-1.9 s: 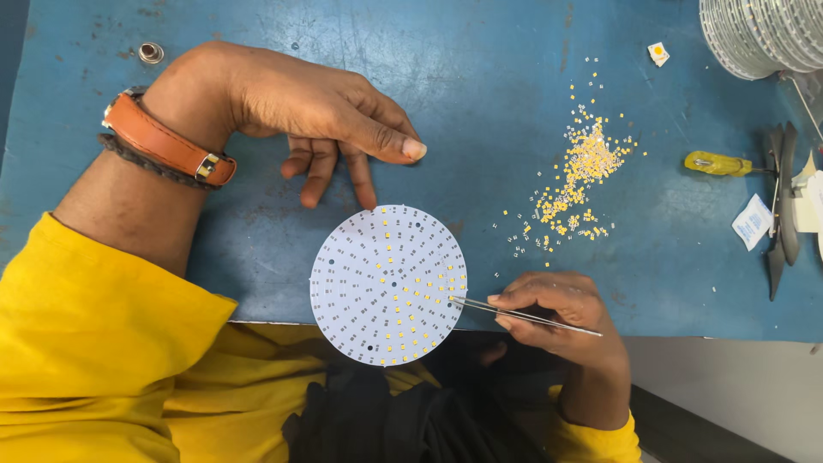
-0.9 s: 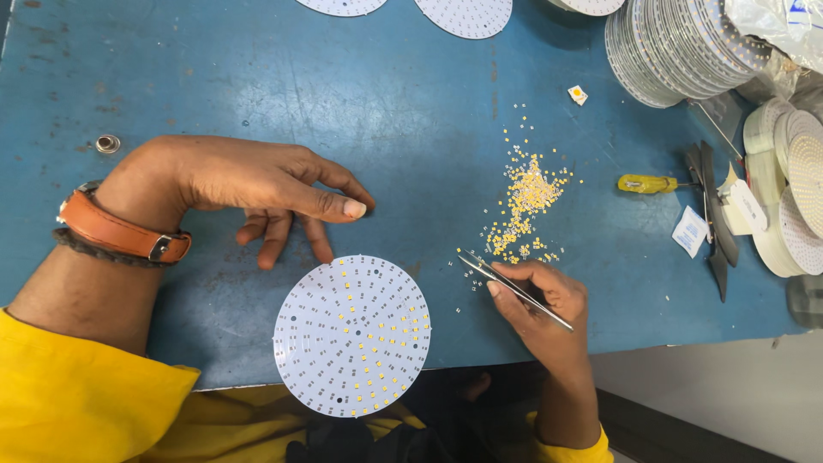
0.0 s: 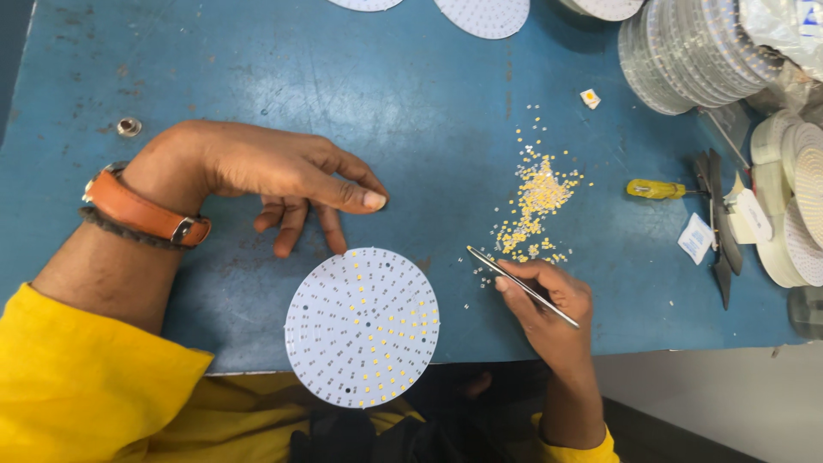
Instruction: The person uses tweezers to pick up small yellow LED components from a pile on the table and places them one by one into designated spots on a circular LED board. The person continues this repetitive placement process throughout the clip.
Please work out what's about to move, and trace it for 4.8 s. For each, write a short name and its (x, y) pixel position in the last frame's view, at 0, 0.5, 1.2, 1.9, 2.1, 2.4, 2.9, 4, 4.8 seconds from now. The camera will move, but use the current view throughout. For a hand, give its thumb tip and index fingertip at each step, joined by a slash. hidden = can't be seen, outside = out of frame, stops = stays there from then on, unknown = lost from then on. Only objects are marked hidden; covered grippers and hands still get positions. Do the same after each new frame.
metal tweezers: (523, 287) (513, 341) (557, 294) (545, 313) (576, 304) (592, 291) (546, 324) (544, 345) (570, 334)
right hand: (502, 280)/(506, 264) (490, 347)/(488, 330) (532, 286)/(537, 272) (523, 309)/(522, 297) (604, 305)/(581, 302) (607, 285)/(590, 289) (538, 323)/(528, 311) (515, 340)/(519, 323) (543, 321)/(551, 307)

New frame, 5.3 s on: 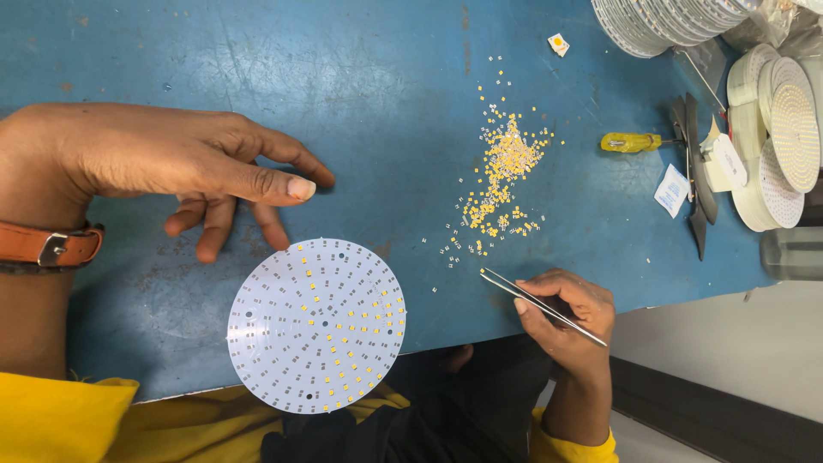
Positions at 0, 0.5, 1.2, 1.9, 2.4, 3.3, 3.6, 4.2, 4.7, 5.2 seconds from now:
metal tweezers: (544, 307) (605, 285) (456, 358) (493, 321) (522, 294) (529, 286) (488, 326) (438, 371) (486, 329) (538, 295)
left hand: (328, 200)/(314, 176) (328, 200)/(317, 176) (312, 181)/(305, 190) (302, 181)/(311, 166) (320, 186)/(317, 172) (322, 188)/(321, 173) (317, 181)/(313, 168) (316, 184)/(315, 181) (315, 185)/(308, 175) (326, 187)/(322, 173)
right hand: (517, 298)/(524, 285) (621, 281)/(606, 291) (423, 354)/(435, 338) (468, 306)/(474, 294) (499, 279)/(504, 269) (506, 270)/(513, 260) (462, 309)/(471, 302) (408, 356)/(418, 344) (461, 314)/(471, 303) (516, 280)/(526, 269)

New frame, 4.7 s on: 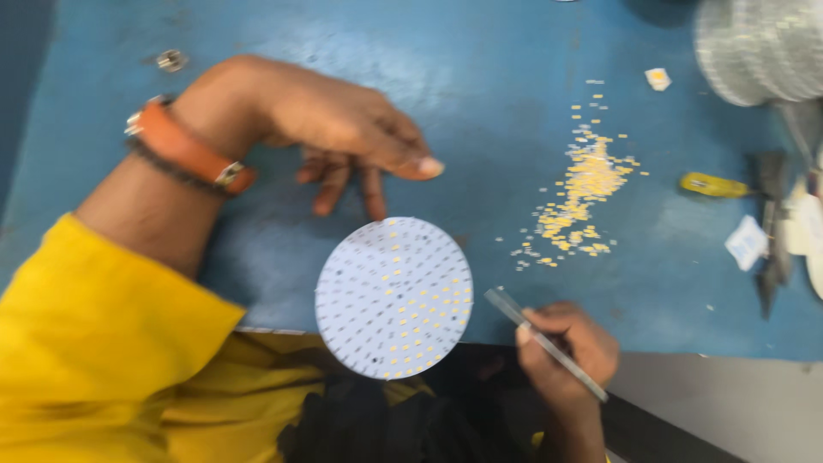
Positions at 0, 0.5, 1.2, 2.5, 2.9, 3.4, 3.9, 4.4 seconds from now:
metal tweezers: (547, 345) (603, 325) (599, 321) (555, 343) (589, 319) (589, 315) (592, 317) (493, 384)
left hand: (437, 174)/(415, 165) (445, 177)/(426, 165) (445, 175)/(428, 163) (437, 163)/(428, 154) (446, 174)/(426, 162) (449, 176)/(427, 161) (439, 169)/(427, 156) (434, 157)/(414, 161)
right hand: (524, 325)/(536, 316) (582, 306)/(594, 298) (581, 301)/(591, 293) (540, 323)/(551, 319) (572, 300)/(583, 294) (571, 300)/(581, 289) (571, 301)/(579, 290) (472, 364)/(484, 362)

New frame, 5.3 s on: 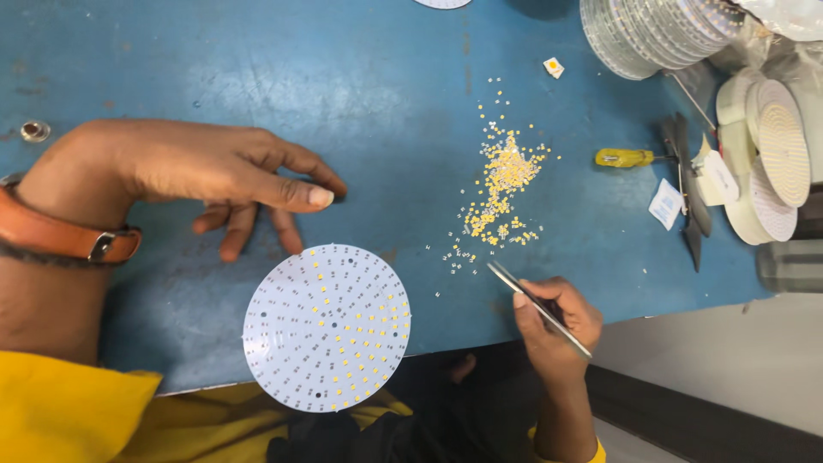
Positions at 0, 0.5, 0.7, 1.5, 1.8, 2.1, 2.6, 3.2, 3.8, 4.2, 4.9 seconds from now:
metal tweezers: (540, 310) (518, 302) (519, 298) (457, 371) (462, 374) (438, 401) (441, 397) (529, 299) (502, 303) (488, 293) (408, 363)
left hand: (340, 205)/(337, 190) (346, 208)/(337, 190) (346, 204)/(338, 187) (325, 192)/(322, 177) (326, 194)/(322, 179) (323, 194)/(321, 181) (324, 198)/(318, 180) (335, 198)/(336, 187) (337, 204)/(333, 188) (333, 201)/(334, 187) (320, 192)/(320, 191)
right hand: (519, 291)/(524, 284) (496, 290)/(506, 274) (495, 288)/(505, 274) (426, 364)/(439, 351) (429, 370)/(439, 352) (412, 387)/(426, 377) (413, 380)/(429, 375) (509, 279)/(515, 272) (477, 288)/(484, 275) (465, 284)/(474, 265) (380, 350)/(390, 337)

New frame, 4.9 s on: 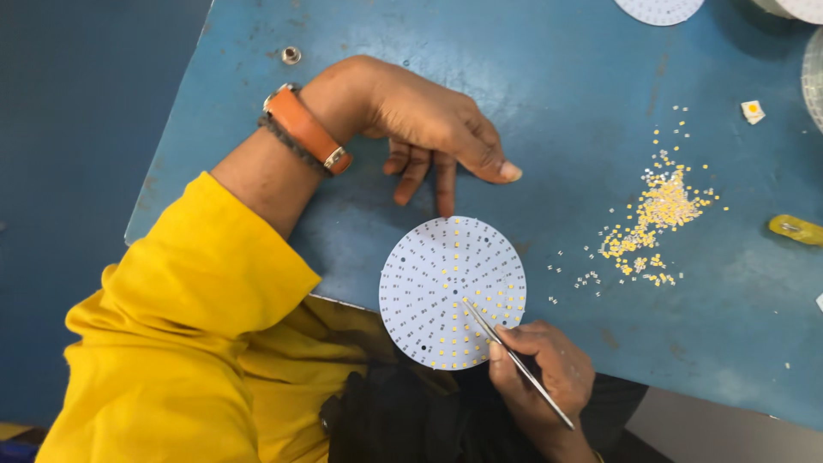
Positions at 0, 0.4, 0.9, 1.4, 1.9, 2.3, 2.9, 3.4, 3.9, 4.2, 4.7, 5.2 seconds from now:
metal tweezers: (518, 364) (584, 380) (590, 385) (596, 376) (663, 340) (658, 355) (638, 347) (583, 384) (570, 389) (568, 393) (653, 336) (646, 330)
left hand: (511, 179)/(489, 180) (517, 171)/(482, 172) (514, 175)/(489, 175) (511, 174)/(488, 164) (519, 187)/(502, 173) (523, 190)/(504, 174) (522, 188)/(502, 175) (504, 171)/(495, 167) (511, 175)/(489, 160) (504, 171)/(492, 166) (522, 182)/(504, 171) (519, 183)/(503, 172)
right hand: (494, 342)/(507, 334) (555, 357)/(569, 350) (556, 368)/(568, 357) (568, 364)/(583, 351) (650, 321)/(668, 316) (636, 330)/(645, 324) (611, 333)/(628, 319) (552, 366)/(567, 360) (539, 371)/(555, 366) (533, 374)/(552, 369) (632, 314)/(642, 304) (624, 313)/(635, 303)

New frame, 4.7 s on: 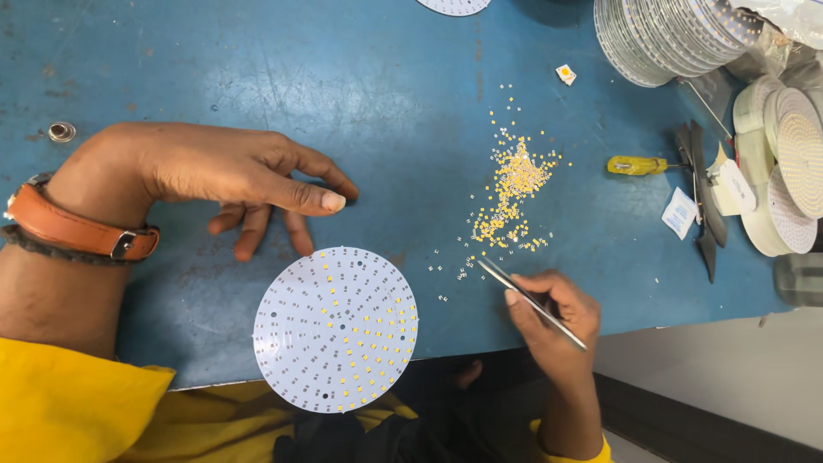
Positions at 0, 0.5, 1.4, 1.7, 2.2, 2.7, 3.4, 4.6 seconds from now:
metal tweezers: (532, 304) (524, 302) (450, 412) (458, 410) (550, 319) (529, 313) (587, 196) (521, 325)
round white LED board with yellow LEDs: (336, 329) (336, 329) (336, 329) (336, 329) (336, 329) (372, 289) (343, 312) (343, 312)
left hand: (349, 210)/(347, 194) (346, 211)/(347, 194) (329, 198)/(325, 180) (332, 195)/(332, 180) (187, 240)/(205, 189) (279, 231)/(285, 183) (257, 171)/(280, 188) (358, 158)/(378, 146)
right hand: (510, 289)/(517, 277) (503, 292)/(509, 280) (425, 394)/(435, 386) (437, 395)/(447, 380) (550, 311)/(540, 327) (522, 305)/(518, 322) (577, 182)/(573, 190) (494, 312)/(504, 299)

